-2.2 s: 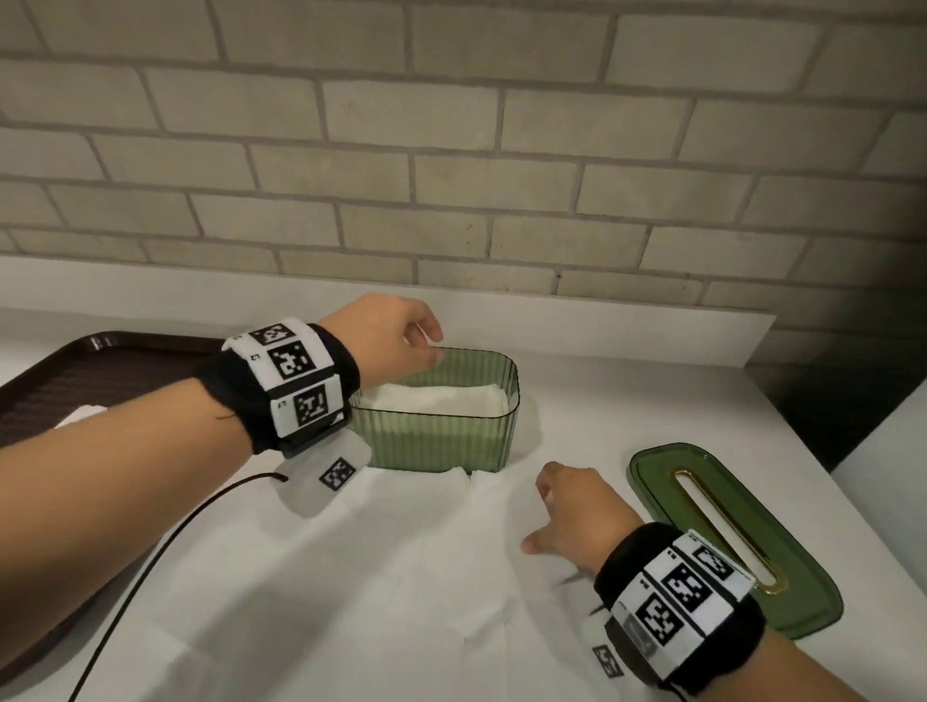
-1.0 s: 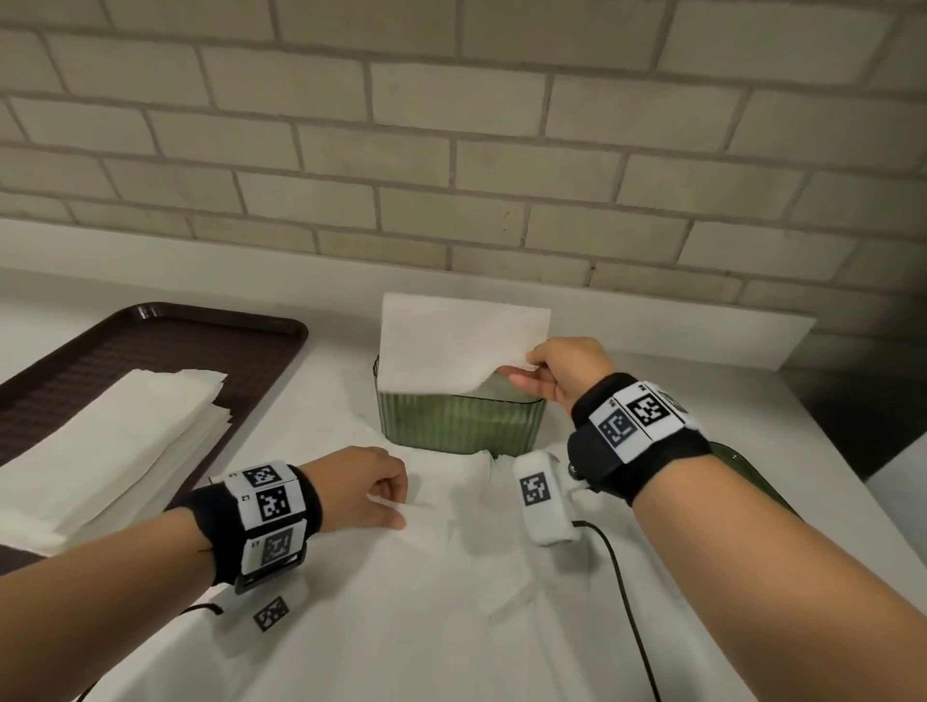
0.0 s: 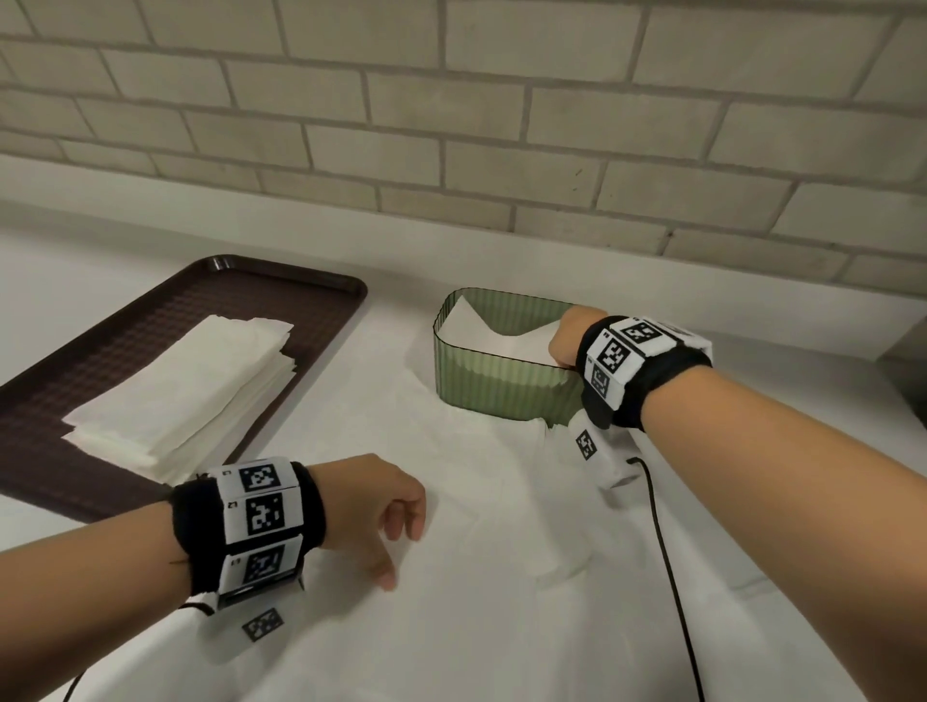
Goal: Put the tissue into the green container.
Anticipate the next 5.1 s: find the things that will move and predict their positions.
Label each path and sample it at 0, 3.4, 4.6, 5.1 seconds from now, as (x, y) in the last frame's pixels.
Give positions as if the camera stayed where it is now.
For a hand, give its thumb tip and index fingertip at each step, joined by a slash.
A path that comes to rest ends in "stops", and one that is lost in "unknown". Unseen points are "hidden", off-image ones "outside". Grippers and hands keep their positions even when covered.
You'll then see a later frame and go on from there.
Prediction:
white folded tissue: (500, 337) (519, 358) stops
left hand: (401, 585)/(414, 536) (471, 323)/(479, 301) (338, 529)/(347, 520) (285, 523)/(303, 473)
right hand: (556, 355)/(567, 344) (605, 324)/(578, 318) (647, 679)/(651, 647) (395, 585)/(407, 553)

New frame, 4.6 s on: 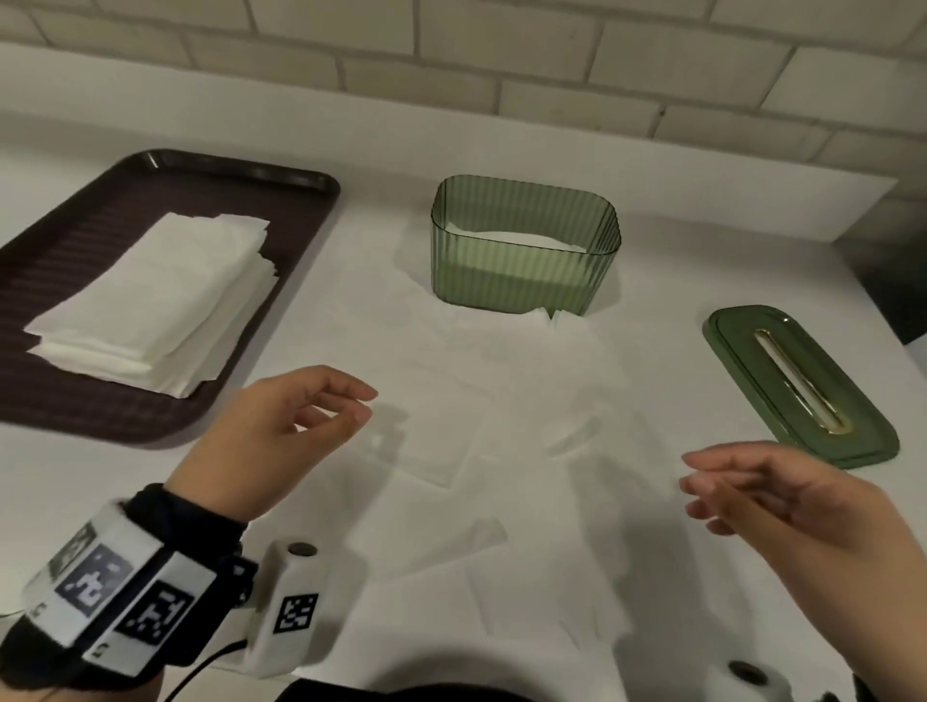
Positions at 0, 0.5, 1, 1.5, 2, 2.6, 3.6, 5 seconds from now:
white folded tissue: hidden hidden (368, 396) (368, 396) (368, 399) (425, 365) (645, 326) (627, 191)
left hand: (369, 411)/(378, 401) (310, 413)/(317, 368) (324, 415)/(337, 366) (328, 412)/(335, 370) (332, 410)/(326, 365) (318, 392)/(306, 361) (454, 395)/(446, 366) (475, 362)/(494, 337)
right hand: (685, 487)/(683, 466) (433, 454)/(439, 428) (408, 436)/(466, 365) (404, 447)/(458, 372) (395, 437)/(421, 399) (477, 344)/(493, 322) (706, 242)/(683, 240) (727, 140)/(708, 139)

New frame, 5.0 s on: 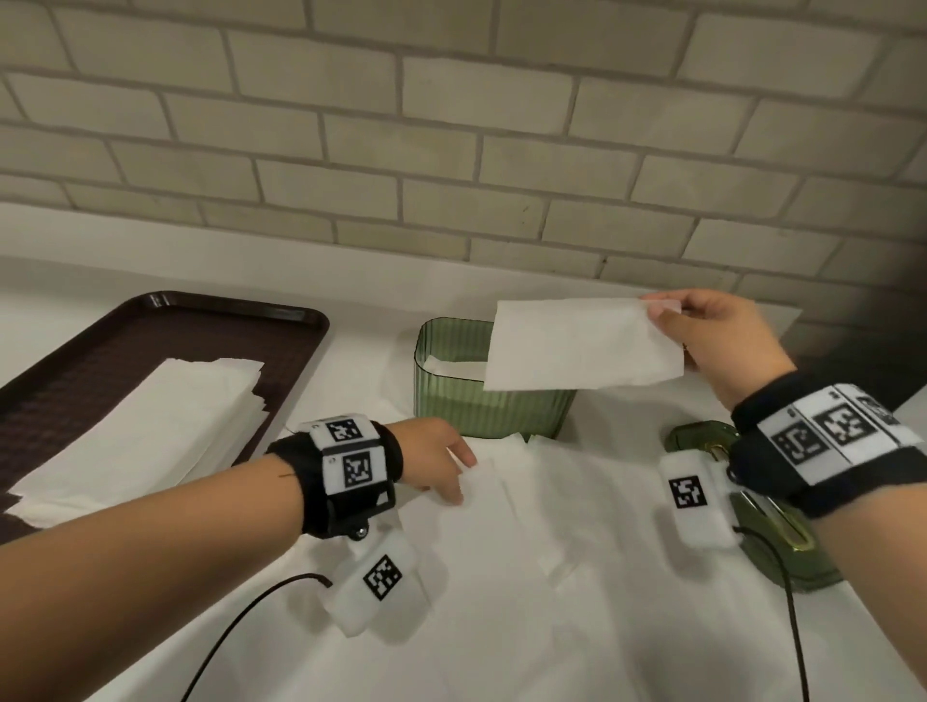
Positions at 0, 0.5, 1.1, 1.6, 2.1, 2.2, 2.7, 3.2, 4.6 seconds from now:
white folded tissue: (582, 343) (507, 349) (536, 371) hidden hidden hidden hidden hidden hidden
white folded tissue: (471, 543) (403, 526) (400, 345) (498, 339) (514, 363) (514, 365) (585, 406) stops
white folded tissue: hidden hidden hidden hidden hidden hidden (683, 670) (692, 677) (636, 342)
left hand: (459, 496)/(475, 467) (369, 451)/(369, 470) (335, 350)/(354, 352) (453, 317)/(435, 318) (465, 329)/(438, 324) (463, 341)/(440, 325) (522, 415)/(529, 376) (610, 667)/(606, 599) (660, 595)/(661, 542)
right hand: (655, 306)/(641, 304) (560, 321)/(548, 313) (562, 347)/(547, 324) (630, 398)/(612, 391) (647, 631)/(622, 527) (646, 660)/(619, 531) (648, 670)/(619, 574) (664, 633)/(659, 619) (717, 355)/(699, 347)

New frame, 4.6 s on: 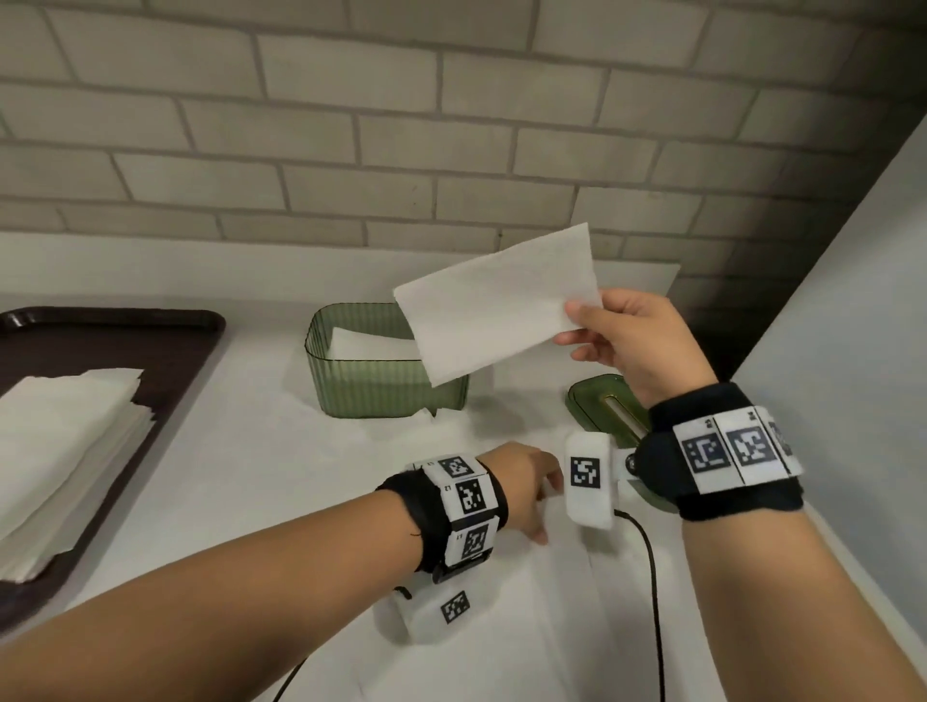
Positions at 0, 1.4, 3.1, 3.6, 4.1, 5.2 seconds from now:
white folded tissue: hidden (347, 304) hidden hidden (374, 356) (374, 356)
left hand: (548, 533)/(552, 486) (306, 302)/(293, 310) unknown
right hand: (570, 306)/(556, 301) (438, 277)/(426, 281) unknown

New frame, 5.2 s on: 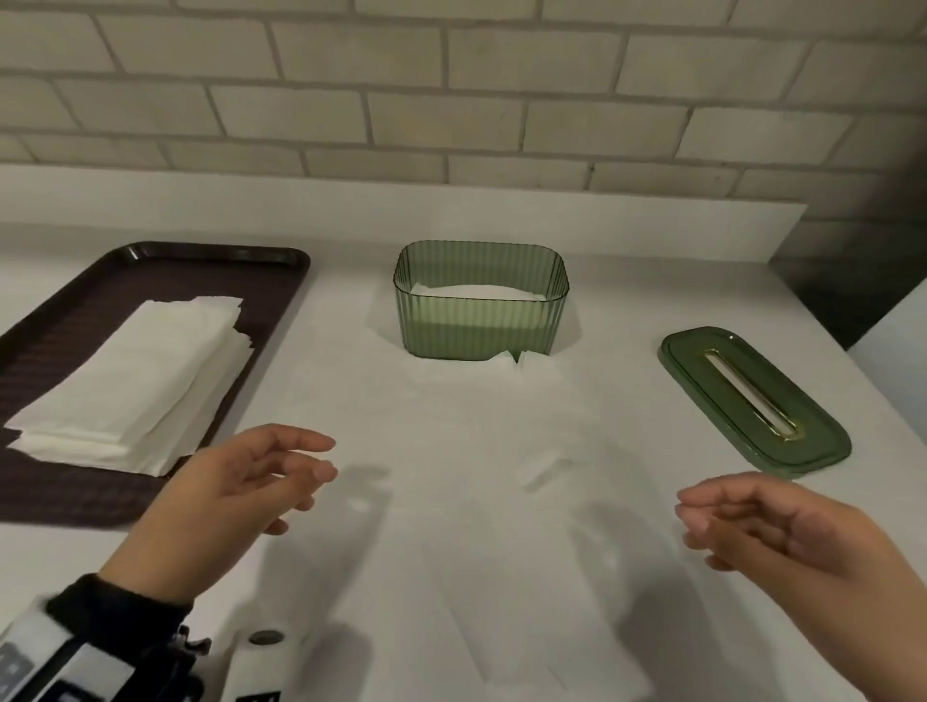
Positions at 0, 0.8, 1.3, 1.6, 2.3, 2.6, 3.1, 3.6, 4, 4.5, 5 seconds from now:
white folded tissue: hidden (366, 459) (366, 459) (381, 450) (439, 362) (514, 231) (488, 229) (471, 275) (473, 287) hidden hidden
white folded tissue: hidden hidden hidden hidden hidden hidden (478, 477) (465, 479) (457, 416) (458, 245) (478, 263)
left hand: (351, 467)/(342, 438) (298, 458)/(300, 432) (307, 453)/(312, 430) (323, 462)/(319, 440) (373, 386)/(364, 355) (403, 394)/(396, 384) (480, 483)/(458, 434) (471, 445)/(463, 431) (426, 345)/(418, 348) (386, 235)/(381, 240) (423, 237)/(412, 230)
right hand: (683, 547)/(679, 506) (425, 475)/(453, 441) (434, 473)/(479, 437) (438, 469)/(475, 424) (517, 366)/(494, 346) (591, 218)/(561, 203) (555, 210)/(530, 187) (530, 270)/(516, 251) (536, 259)/(526, 252) (559, 181)/(523, 243) (537, 252)/(541, 248)

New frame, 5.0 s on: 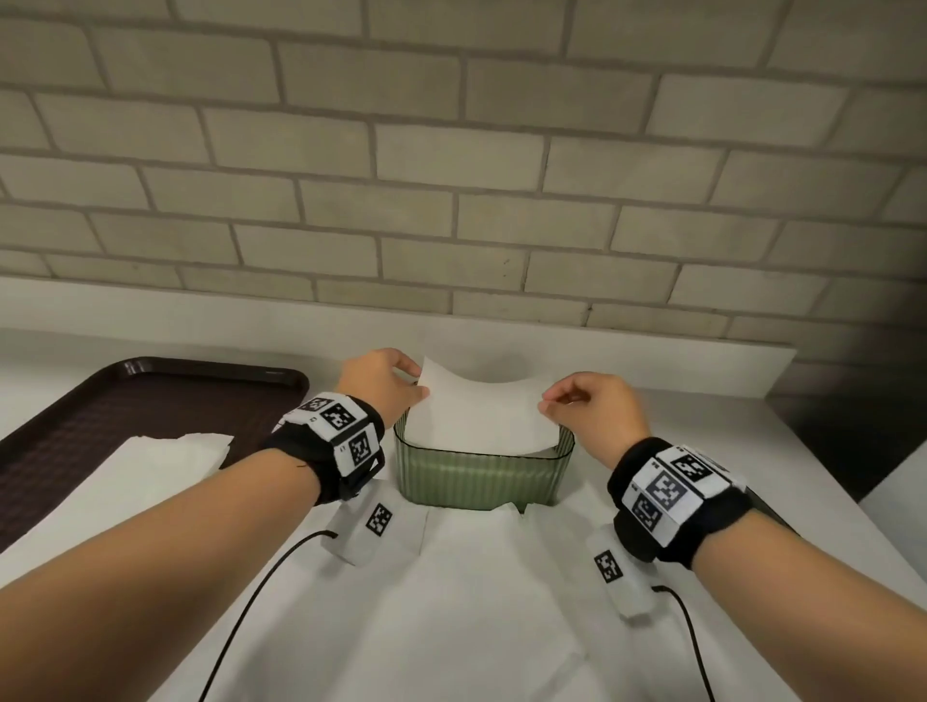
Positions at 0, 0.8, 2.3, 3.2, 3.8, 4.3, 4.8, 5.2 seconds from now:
white folded tissue: (482, 412) (481, 422) (482, 429) (494, 453) (494, 453) (494, 453) hidden hidden
white folded tissue: hidden hidden hidden hidden (489, 620) (469, 630) (487, 401) (484, 400)
left hand: (427, 384)/(417, 374) (428, 606)/(421, 551) (464, 442)/(453, 409) (467, 483)/(463, 475) (437, 654)/(465, 594) (469, 596)/(486, 572) (437, 358)/(425, 362) (420, 390)/(420, 397)
right hand: (542, 403)/(546, 402) (562, 557)/(553, 547) (501, 449)/(505, 412) (550, 486)/(551, 462) outside/(576, 651) outside/(573, 647) outside/(569, 641) (641, 643)/(699, 659)

